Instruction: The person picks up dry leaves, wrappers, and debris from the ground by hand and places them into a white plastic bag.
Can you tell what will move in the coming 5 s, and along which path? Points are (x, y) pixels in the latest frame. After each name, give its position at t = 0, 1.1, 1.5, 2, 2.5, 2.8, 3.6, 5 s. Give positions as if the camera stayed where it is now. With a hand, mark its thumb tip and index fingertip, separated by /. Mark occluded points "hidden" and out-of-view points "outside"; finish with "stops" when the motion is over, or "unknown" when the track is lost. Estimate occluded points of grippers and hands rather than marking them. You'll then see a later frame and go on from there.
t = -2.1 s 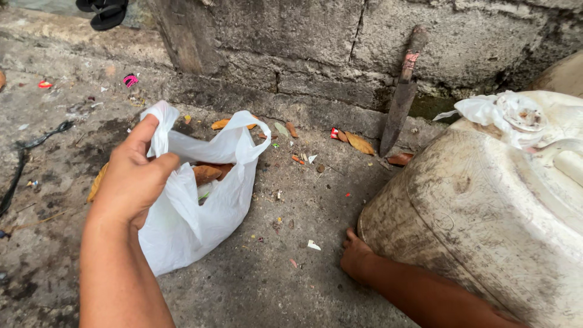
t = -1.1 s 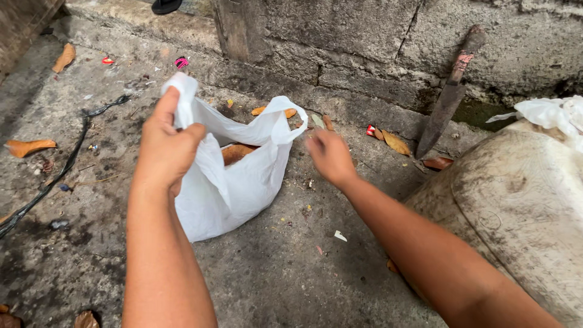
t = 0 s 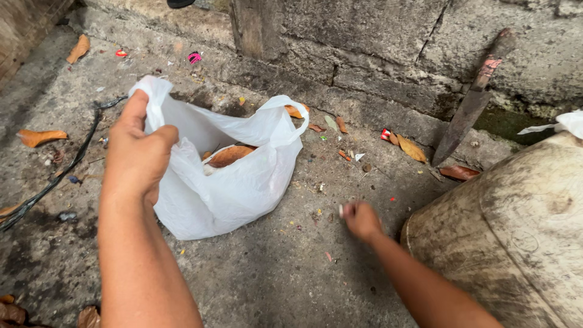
white plastic bag: (228, 173) (135, 190) (189, 180) (210, 102) (197, 104) (244, 50) (383, 89) (299, 81)
large reddish-brown leaf: (458, 172) (458, 172) (458, 172) (458, 172) (458, 172) (458, 172) (479, 144) outside
narrow white scrap: (342, 210) (322, 117) hidden hidden hidden hidden hidden hidden
left hand: (175, 132)/(161, 87) (162, 114)/(94, 92) (161, 109)/(90, 83) (170, 46)/(109, 2) (158, 76)/(153, 71) (255, 41)/outside (342, 76)/(337, 35) (253, 47)/(250, 20)
right hand: (344, 212)/(345, 215) (330, 130)/(334, 111) (349, 151)/(352, 149) (251, 165)/(250, 165) (344, 138)/(347, 142) (407, 156)/(416, 167) (435, 164)/(456, 175) (327, 55)/(331, 49)

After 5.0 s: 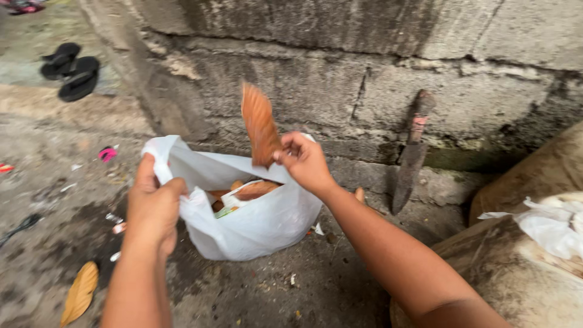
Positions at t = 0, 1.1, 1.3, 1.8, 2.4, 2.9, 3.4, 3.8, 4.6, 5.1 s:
white plastic bag: (251, 205) (268, 204) (280, 185) (263, 204) (258, 212) (260, 206) (254, 206) (250, 217) (252, 215) (249, 208)
red and white wrapper: (345, 196) (345, 196) (345, 196) (345, 196) (345, 196) (341, 197) (337, 190) (285, 144) hidden hidden
yellow dry leaf: (387, 220) (387, 220) (387, 220) (387, 220) (387, 220) (387, 220) hidden hidden (370, 223) (360, 212)
small brown leaf piece: (359, 194) (359, 194) (371, 152) (332, 107) hidden hidden hidden hidden hidden hidden
left hand: (183, 185)/(171, 149) (276, 172)/(255, 138) (265, 160)/(251, 112) (238, 177)/(213, 145) (231, 181)/(204, 149) (229, 178)/(208, 144) (217, 186)/(195, 155) (213, 198)/(180, 171) (211, 208)/(191, 179) (197, 212)/(168, 174)
right hand: (276, 155)/(279, 147) (356, 210)/(353, 197) (354, 211)/(354, 198) (327, 137)/(326, 130) (330, 167)/(331, 167) (343, 208)/(340, 202) (343, 200)/(342, 192) (298, 146)/(292, 143) (369, 220)/(382, 222) (368, 213)/(378, 213)

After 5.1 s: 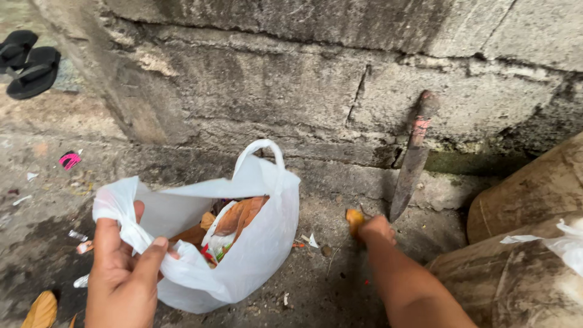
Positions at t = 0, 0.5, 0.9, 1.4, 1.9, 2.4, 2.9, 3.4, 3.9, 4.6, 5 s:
white plastic bag: (226, 235) (212, 250) (205, 268) (214, 240) (208, 233) (198, 245) (193, 241) (205, 233) (204, 235) (201, 250) (197, 260)
yellow dry leaf: (355, 223) (285, 132) hidden hidden hidden hidden hidden hidden hidden hidden hidden
left hand: (160, 244)/(123, 198) (146, 256)/(119, 215) (144, 257)/(116, 211) (152, 232)/(126, 196) (128, 232)/(90, 194) (122, 239)/(85, 199) (121, 236)/(92, 200) (131, 235)/(94, 194) (121, 241)/(83, 201) (124, 245)/(94, 209) (116, 266)/(92, 232)
right hand: (364, 221)/(374, 221) (297, 144)/(295, 139) (321, 163)/(322, 164) (364, 238)/(374, 239) (363, 237)/(371, 238) (283, 147)/(282, 148) (337, 164)/(340, 172) (367, 214)/(368, 209) (368, 223)/(370, 218) (248, 156)/(247, 153) (272, 156)/(271, 152)

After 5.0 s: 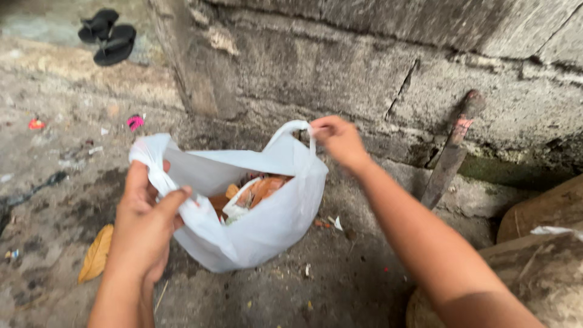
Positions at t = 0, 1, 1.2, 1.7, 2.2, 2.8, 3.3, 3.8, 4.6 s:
white plastic bag: (248, 202) (236, 241) (230, 242) (170, 260) (171, 259) (172, 260) (175, 262) (175, 256) (191, 248)
left hand: (187, 191)/(170, 162) (172, 210)/(144, 171) (162, 214)/(133, 173) (76, 236)/(48, 206) (70, 246)/(56, 218) (79, 242)/(63, 210) (109, 232)/(89, 192) (108, 230)/(91, 198) (125, 217)/(101, 187)
right hand: (314, 134)/(313, 131) (321, 165)/(323, 167) (284, 158)/(281, 155) (348, 200)/(348, 198) (336, 225)/(342, 218) (328, 203)/(333, 206) (257, 173)/(255, 167) (348, 230)/(350, 220) (334, 226)/(334, 221)

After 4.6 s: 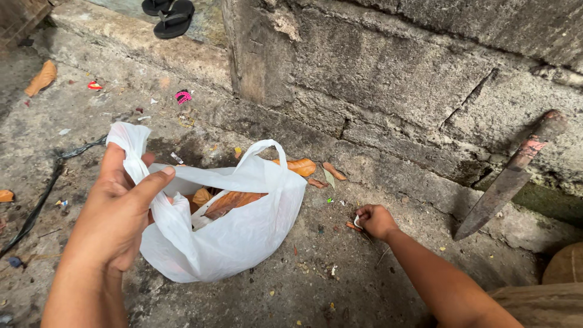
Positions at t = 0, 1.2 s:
white plastic bag: (226, 214) (201, 248)
left hand: (169, 173)/(148, 141) (149, 213)/(135, 159)
right hand: (359, 221)/(359, 216) (241, 201)/(245, 191)

